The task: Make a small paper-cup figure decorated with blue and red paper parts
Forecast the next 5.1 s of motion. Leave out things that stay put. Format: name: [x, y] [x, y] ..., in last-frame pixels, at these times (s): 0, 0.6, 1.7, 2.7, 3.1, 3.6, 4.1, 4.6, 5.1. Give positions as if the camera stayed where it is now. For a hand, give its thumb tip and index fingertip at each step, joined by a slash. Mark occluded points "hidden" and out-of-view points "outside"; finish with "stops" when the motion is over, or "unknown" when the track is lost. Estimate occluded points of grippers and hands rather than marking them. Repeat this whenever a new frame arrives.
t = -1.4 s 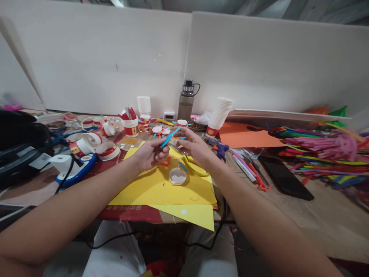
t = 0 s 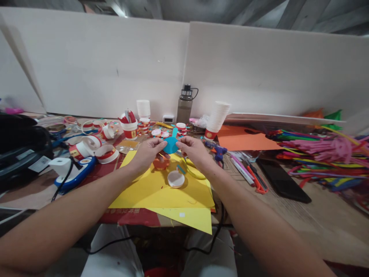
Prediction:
blue round paper cutout with tab: [171, 145] [171, 151] [171, 148] [183, 135] [181, 136] [183, 134] [182, 133] [173, 142] [172, 143]
cut cup base with red-orange paper: [161, 163] [161, 163] [161, 163] [166, 145] [167, 145] [165, 139] [163, 139] [163, 141] [167, 139]
left hand: [169, 142]/[166, 147] [174, 149]/[173, 149] [170, 141]/[171, 145] [164, 149]/[171, 136] [165, 151]/[169, 135] [164, 142]/[160, 130] [156, 135]/[155, 131] [162, 136]/[164, 131] [166, 139]/[169, 133]
right hand: [175, 143]/[178, 145] [176, 140]/[178, 143] [175, 145]/[178, 148] [186, 132]/[189, 136] [185, 134]/[188, 138] [188, 131]/[192, 135] [187, 130]/[190, 135] [176, 139]/[182, 141] [177, 141]/[180, 143]

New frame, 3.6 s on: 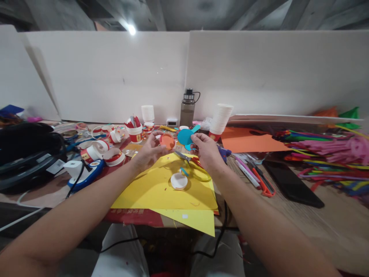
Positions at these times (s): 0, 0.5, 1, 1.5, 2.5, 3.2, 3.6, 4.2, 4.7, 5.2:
blue round paper cutout with tab: [185, 137] [184, 136] [175, 145] [174, 146] [175, 147] [174, 151] [170, 150] [167, 148] [169, 150] [173, 154]
cut cup base with red-orange paper: [167, 142] [165, 143] [165, 144] [169, 143] [174, 155] [170, 157] [168, 158] hidden hidden hidden
left hand: [167, 145]/[163, 134] [159, 139]/[158, 135] [165, 139]/[167, 134] [168, 142]/[172, 137] [171, 145]/[175, 139] [175, 149]/[174, 144] [172, 148]/[169, 147] [168, 145]/[164, 146] [171, 147]/[167, 148] [175, 152]/[171, 153]
right hand: [189, 134]/[194, 138] [189, 133]/[192, 138] [178, 142]/[184, 143] [179, 144]/[182, 145] [180, 145]/[183, 146] [179, 151]/[180, 148] [177, 146]/[179, 145] [181, 171]/[186, 171] [184, 168]/[186, 171] [179, 147]/[180, 143]

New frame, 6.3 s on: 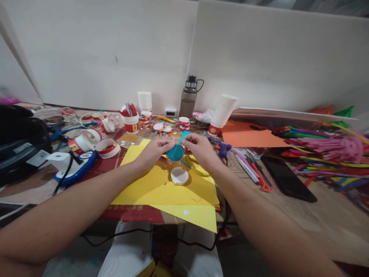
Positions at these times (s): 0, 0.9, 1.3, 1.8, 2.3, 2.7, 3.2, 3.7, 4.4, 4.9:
blue round paper cutout with tab: [176, 152] [174, 150] [174, 150] [175, 150] [175, 150] [175, 150] [176, 150] [175, 148] [170, 146] [163, 139]
cut cup base with red-orange paper: hidden [175, 158] [174, 159] [175, 158] [175, 159] [175, 159] [175, 159] [174, 156] [170, 154] [163, 147]
left hand: [177, 143]/[179, 148] [172, 140]/[184, 145] [172, 139]/[184, 146] [172, 140]/[184, 145] [171, 139]/[185, 144] [172, 139]/[185, 143] [172, 139]/[186, 143] [171, 143]/[182, 138] [173, 142]/[176, 138] [165, 135]/[167, 132]
right hand: [180, 141]/[184, 145] [180, 139]/[184, 141] [180, 139]/[185, 142] [180, 139]/[184, 142] [180, 139]/[184, 141] [181, 138]/[184, 142] [181, 138]/[184, 142] [182, 135]/[183, 136] [177, 144]/[179, 135] [182, 165]/[186, 163]

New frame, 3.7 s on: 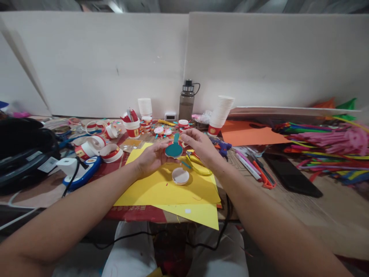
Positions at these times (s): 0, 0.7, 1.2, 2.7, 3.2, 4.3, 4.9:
blue round paper cutout with tab: [174, 149] [170, 147] [163, 141] [162, 139] stops
cut cup base with red-orange paper: [174, 157] [170, 155] [163, 149] [162, 147] [163, 147] hidden hidden
small blue paper strip: [187, 165] [187, 165] hidden [172, 152] [175, 154] stops
dark blue hot glue gun: [224, 148] [224, 148] [224, 148] [224, 148] [224, 148] [221, 140] [219, 123]
left hand: [170, 144]/[181, 140] [172, 143]/[176, 140] [165, 137]/[167, 135] [162, 136]/[161, 135] [163, 137]/[160, 137] stops
right hand: [180, 136]/[181, 137] [176, 145]/[178, 136] [183, 165]/[187, 164] [177, 150]/[177, 150] [190, 140]/[190, 140] [217, 143]/[222, 143] [217, 133]/[222, 132]

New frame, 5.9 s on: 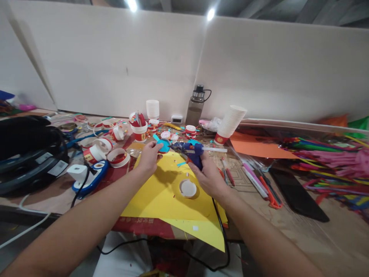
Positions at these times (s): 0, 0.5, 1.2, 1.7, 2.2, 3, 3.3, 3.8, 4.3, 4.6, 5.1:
dark blue hot glue gun: [193, 152] [190, 154] [189, 154] [189, 153] [189, 154] [190, 154] [212, 146] [227, 149] [228, 159] stops
right hand: [190, 162]/[189, 150] [187, 163]/[187, 153] [187, 164]/[187, 154] [187, 164]/[187, 153] [187, 164]/[187, 152] [188, 164]/[188, 154] [204, 153]/[204, 145] [223, 153]/[224, 156] [201, 156]/[199, 157] [189, 161]/[186, 162] [188, 163]/[185, 164]

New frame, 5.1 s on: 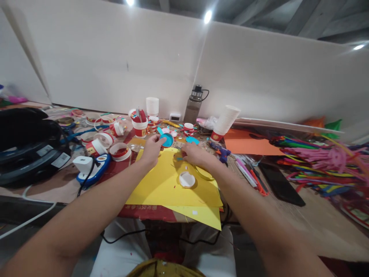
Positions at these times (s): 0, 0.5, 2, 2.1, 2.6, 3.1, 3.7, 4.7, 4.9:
blue round paper cutout with tab: [167, 140] [168, 141] [173, 143] stops
small blue paper strip: [180, 158] [178, 144] [179, 149] [179, 149] hidden hidden hidden hidden hidden
left hand: [168, 138]/[164, 140] [169, 138]/[165, 140] [176, 145]/[172, 140] [176, 146]/[172, 140] [176, 144]/[169, 140] [179, 147]/[174, 144] stops
right hand: [187, 158]/[184, 159] [180, 148]/[182, 147] [178, 151]/[180, 152] [178, 151]/[180, 152] [178, 149]/[178, 151] [179, 150]/[179, 152] stops

